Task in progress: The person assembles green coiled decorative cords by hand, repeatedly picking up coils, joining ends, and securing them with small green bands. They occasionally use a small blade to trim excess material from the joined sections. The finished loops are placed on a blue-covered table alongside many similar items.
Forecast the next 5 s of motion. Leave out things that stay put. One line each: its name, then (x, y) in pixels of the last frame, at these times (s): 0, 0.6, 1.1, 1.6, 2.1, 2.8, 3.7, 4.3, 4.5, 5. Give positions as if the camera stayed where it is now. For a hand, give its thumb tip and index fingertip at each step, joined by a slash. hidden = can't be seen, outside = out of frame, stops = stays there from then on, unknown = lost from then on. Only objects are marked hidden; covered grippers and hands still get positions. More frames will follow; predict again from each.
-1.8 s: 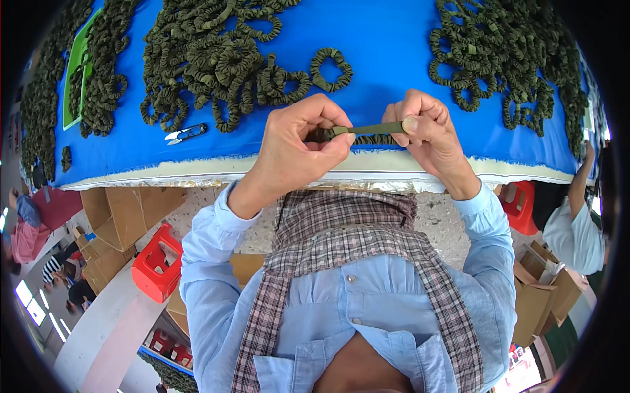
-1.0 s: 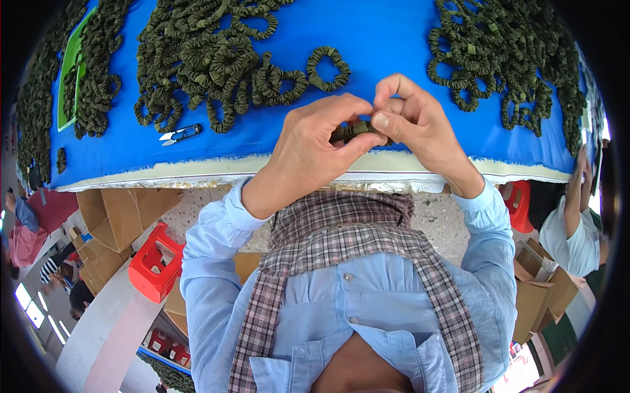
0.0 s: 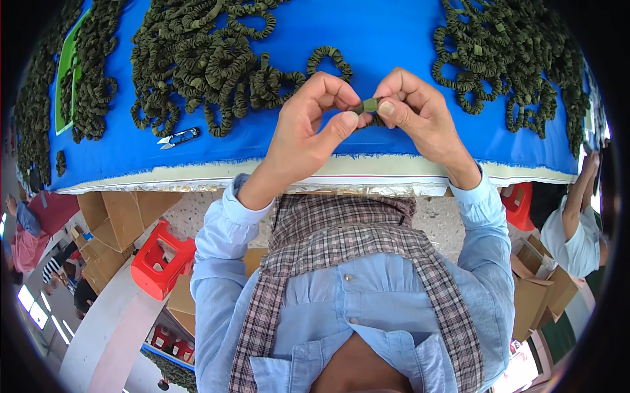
green coiled cord loop: (366, 113) (362, 126) (366, 118) (355, 117) (363, 113) (377, 101) hidden hidden hidden hidden
green coiled cord loop: (329, 65) (329, 65) (329, 65) (329, 65) (329, 65) (329, 65) (344, 71) (347, 79) (348, 80) (346, 90)
left hand: (359, 115)/(352, 100) (345, 110)/(338, 103) (349, 111)/(342, 100) (354, 117)/(351, 108) (355, 97)/(358, 96) (346, 95)/(345, 82) (304, 81)/(296, 70) (321, 82)/(315, 63) (324, 83)/(318, 64) (327, 77)/(330, 65)
right hand: (384, 106)/(379, 105) (376, 116)/(375, 120) (374, 110)/(368, 113) (371, 106)/(373, 108) (375, 87)/(376, 84) (391, 95)/(391, 84) (346, 62)/(358, 58) (371, 71)/(363, 54) (372, 71)/(364, 57) (366, 79)/(355, 66)

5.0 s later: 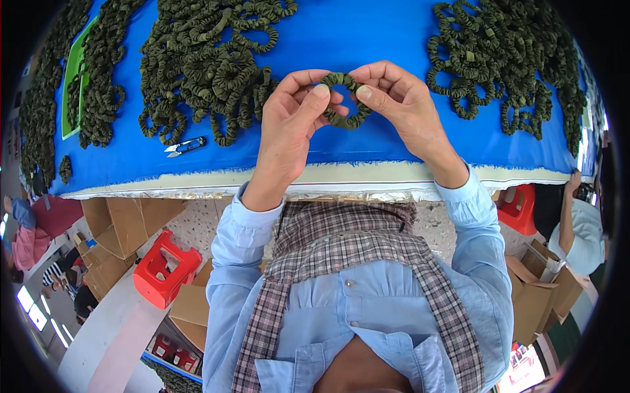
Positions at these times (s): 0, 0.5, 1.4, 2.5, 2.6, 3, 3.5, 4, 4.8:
green coiled cord loop: (345, 100) (355, 104) (338, 117) (340, 111) (340, 112) (353, 111) (355, 107) (348, 107) (350, 106)
left hand: (326, 88)/(329, 77) (308, 98)/(314, 98) (310, 102)/(318, 100) (328, 106)/(324, 102) (326, 102)/(325, 101) (329, 95)/(330, 89) (325, 105)/(333, 104) (358, 99)/(355, 91) (329, 99)/(341, 87)
right hand: (363, 89)/(353, 77) (402, 78)/(393, 67) (367, 88)/(370, 109) (367, 86)/(359, 101) (366, 86)/(357, 101) (347, 107)/(340, 92) (382, 72)/(378, 82) (366, 84)/(370, 95) (383, 79)/(382, 93)

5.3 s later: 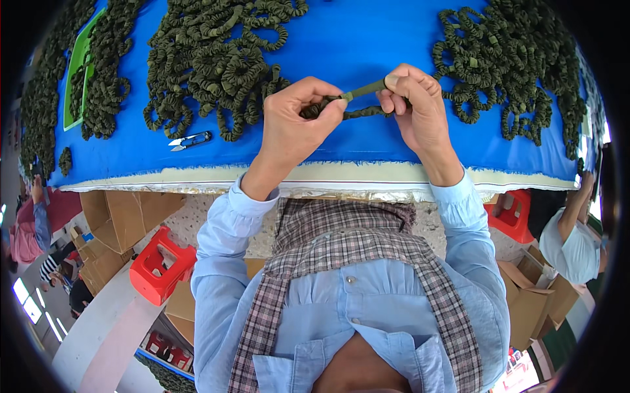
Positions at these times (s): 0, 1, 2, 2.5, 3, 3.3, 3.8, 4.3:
left hand: (340, 103)/(340, 97) (349, 104)/(348, 97) (315, 89)/(329, 83) (368, 100)/(366, 88) (341, 92)/(338, 93) (346, 96)/(350, 90) (366, 101)/(362, 94) (343, 97)/(349, 89)
right hand: (392, 77)/(391, 90) (386, 81)/(385, 89) (395, 77)/(396, 95) (375, 90)/(376, 105) (399, 79)/(400, 98) (393, 83)/(391, 95) (384, 87)/(387, 101) (361, 97)/(364, 115)

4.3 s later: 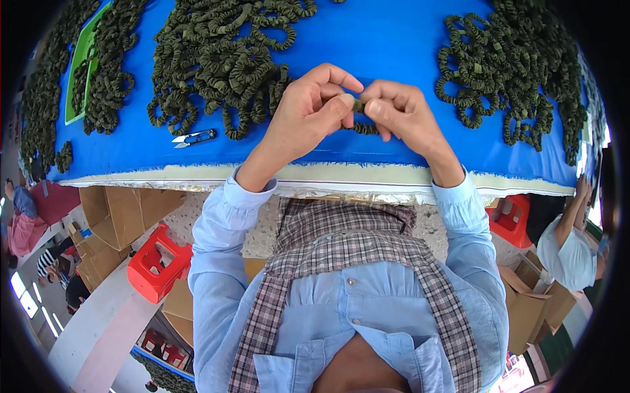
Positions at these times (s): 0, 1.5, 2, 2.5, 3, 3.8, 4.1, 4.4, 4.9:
left hand: (351, 99)/(356, 92) (334, 100)/(345, 89) (329, 106)/(343, 90) (362, 113)/(358, 98) (360, 110)/(347, 109) (353, 111)/(345, 102) (348, 107)/(345, 102) (351, 109)/(348, 104) (348, 107)/(350, 105)
right hand: (368, 100)/(370, 117) (373, 93)/(374, 107) (383, 94)/(384, 105) (380, 96)/(380, 107) (383, 95)/(385, 107) (366, 101)/(365, 105) (364, 102)/(363, 106) (364, 106)/(362, 107) (362, 107)/(362, 107)

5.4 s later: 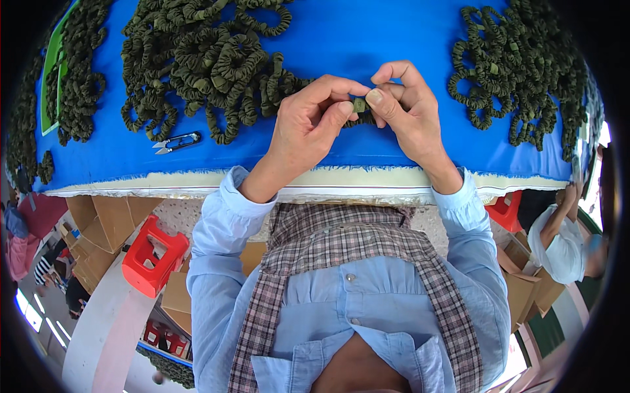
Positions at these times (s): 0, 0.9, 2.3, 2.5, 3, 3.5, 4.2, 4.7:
green coiled cord loop: (360, 111) (361, 113) (369, 112) (369, 110) (369, 106) (354, 106) (410, 67) (451, 16)
left hand: (351, 105)/(362, 98) (355, 106)/(352, 99) (351, 105)/(350, 101) (349, 102)/(347, 98) (351, 102)/(349, 95) (355, 106)/(351, 94) (347, 97)/(351, 74) (272, 105)/(261, 93)
right hand: (372, 92)/(374, 80) (377, 88)/(378, 76) (374, 107)/(372, 98) (370, 106)/(366, 94) (363, 101)/(361, 95) (373, 89)/(365, 91) (427, 65)/(426, 55) (377, 30)/(368, 14)

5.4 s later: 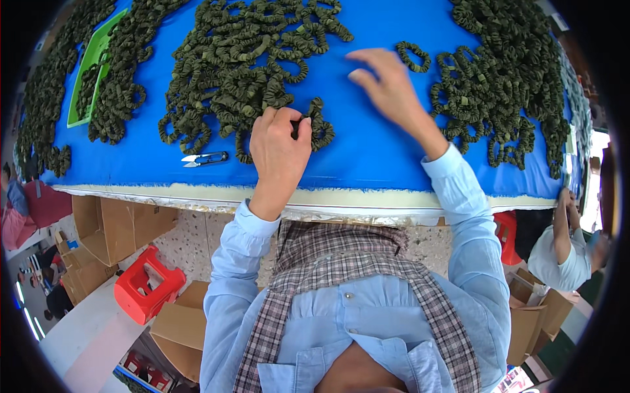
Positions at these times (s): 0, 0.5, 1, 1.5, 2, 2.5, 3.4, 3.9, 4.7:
green coiled cord loop: (315, 126) (328, 117) (350, 122) (363, 131) (359, 146) stops
left hand: (305, 123)/(296, 122) (316, 117)/(313, 118) (328, 121)/(327, 119) (331, 125)/(327, 122) (325, 136)/(329, 126) (366, 144)/(358, 145) (365, 146)/(362, 138) (360, 154)/(359, 140) (349, 149)/(355, 136)
right hand: (357, 74)/(355, 57) (354, 107)/(343, 100) (375, 103)/(364, 103) (391, 111)/(385, 113) (395, 131)/(390, 132) (384, 142)/(382, 142) (384, 135)/(386, 136) (367, 149)/(366, 150) (371, 147)/(372, 153)

